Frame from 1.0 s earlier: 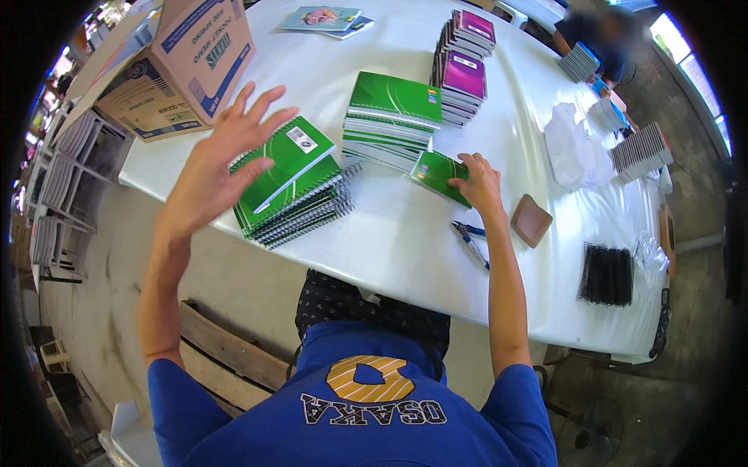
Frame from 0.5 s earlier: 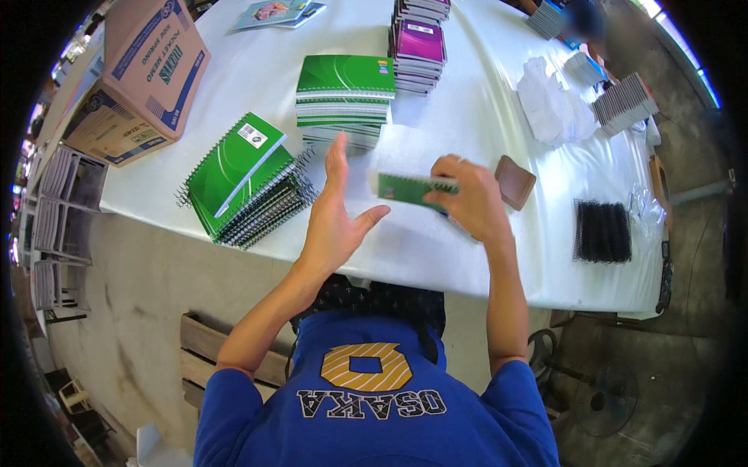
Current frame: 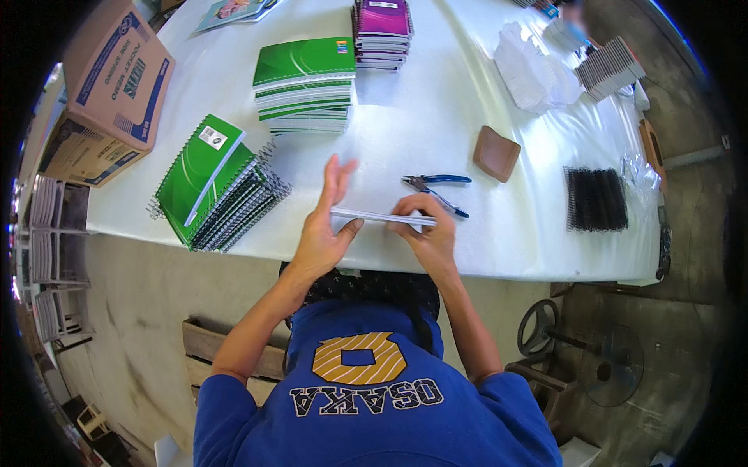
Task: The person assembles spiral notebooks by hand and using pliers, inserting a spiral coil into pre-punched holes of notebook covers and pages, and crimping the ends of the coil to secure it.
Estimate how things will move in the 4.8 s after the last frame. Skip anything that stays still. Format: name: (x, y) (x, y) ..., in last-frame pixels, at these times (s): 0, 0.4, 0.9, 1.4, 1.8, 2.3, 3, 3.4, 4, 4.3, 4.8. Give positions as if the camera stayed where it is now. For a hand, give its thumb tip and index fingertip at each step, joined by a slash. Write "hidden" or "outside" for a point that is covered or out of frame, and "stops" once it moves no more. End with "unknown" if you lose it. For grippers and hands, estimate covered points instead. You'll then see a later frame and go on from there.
green notebook: (383, 218) (388, 212) (400, 214) (400, 214) (397, 212) (377, 215) (373, 214) (371, 218) (383, 220) (387, 207) (388, 208)
black spiral coil: hidden hidden hidden (450, 210) (441, 214) (440, 222) (445, 220) (443, 235) (455, 243) (439, 226) (427, 217)
blue-handled pliers: (434, 189) (434, 189) (434, 189) (434, 189) (434, 189) (434, 189) (443, 190) (515, 223) stops
brown square pad: (496, 153) (496, 153) (496, 153) (496, 153) (496, 153) (496, 153) (496, 153) (496, 153) (429, 218) (426, 197) (424, 193)
left hand: (361, 221)/(333, 157) (390, 216)/(402, 177) (395, 215)/(415, 179) (402, 219)/(415, 177) (403, 216)/(417, 176) (417, 226)/(433, 191) (410, 233)/(431, 203) (411, 242)/(437, 206) (391, 230)/(400, 162) (394, 219)/(398, 154) (381, 215)/(390, 155)
right hand: (389, 224)/(400, 214) (492, 179)/(498, 168) (576, 176)/(579, 175) (446, 214)/(438, 198) (441, 224)/(436, 211) (436, 221)/(434, 205) (459, 198)/(464, 182) (498, 216)/(504, 195) (434, 225)/(414, 205) (444, 209)/(415, 190) (440, 200)/(408, 182)

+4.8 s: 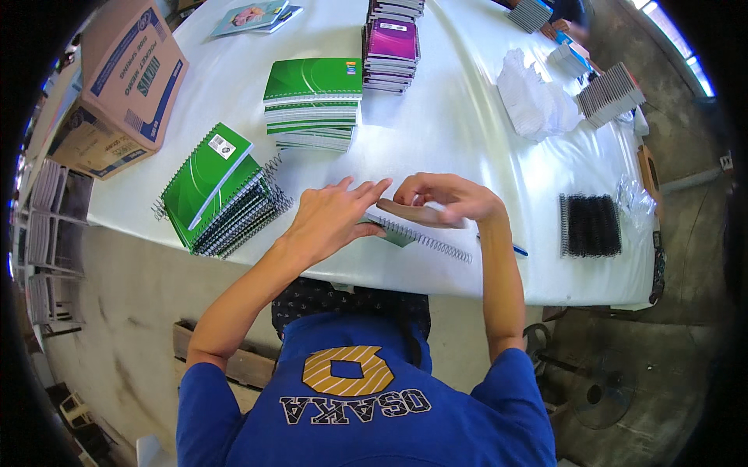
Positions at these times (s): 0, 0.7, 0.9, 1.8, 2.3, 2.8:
green notebook: (383, 228) (374, 224) (375, 223) (393, 174) (413, 186) (414, 185)
black spiral coil: (421, 238) (393, 226) (388, 221) (405, 168) (421, 196) (421, 192)
blue-handled pliers: (505, 245) (505, 245) (505, 245) (496, 245) (482, 257) (426, 242)
brown square pad: (418, 215) (394, 214) (393, 210) (417, 178) stops
left hand: (377, 234)/(388, 176) (370, 229)/(350, 151) (368, 229)/(348, 151) (390, 197)/(402, 160) (404, 223)/(414, 185) (404, 216)/(413, 179)
right hand: (434, 222)/(404, 204) (407, 214)/(384, 199) (404, 213)/(381, 198) (494, 255)/(503, 237) (481, 265)/(491, 245) (421, 255)/(432, 227)

